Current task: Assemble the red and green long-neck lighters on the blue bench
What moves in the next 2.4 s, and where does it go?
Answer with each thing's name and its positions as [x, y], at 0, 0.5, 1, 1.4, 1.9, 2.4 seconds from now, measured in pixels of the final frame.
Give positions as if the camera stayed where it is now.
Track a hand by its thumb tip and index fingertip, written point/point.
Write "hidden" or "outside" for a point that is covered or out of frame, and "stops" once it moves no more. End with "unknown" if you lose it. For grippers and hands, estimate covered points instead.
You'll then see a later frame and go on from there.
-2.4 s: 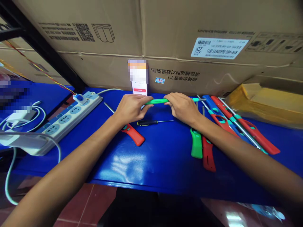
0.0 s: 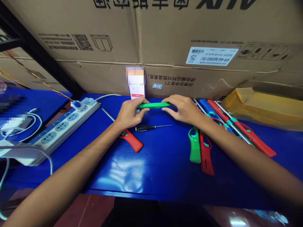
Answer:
green long-neck lighter: [162, 105] [162, 109] [162, 105] [162, 104] [165, 112] [164, 114]
left hand: [148, 110]/[149, 107] [150, 113]/[151, 110] [146, 105]/[149, 103] [150, 107]/[151, 91] [157, 114]/[158, 110] [155, 114]/[156, 113]
right hand: [164, 108]/[161, 103] [164, 109]/[162, 109] [166, 106]/[165, 106] [167, 110]/[174, 111] [167, 113]/[170, 117] [165, 115]/[169, 120]

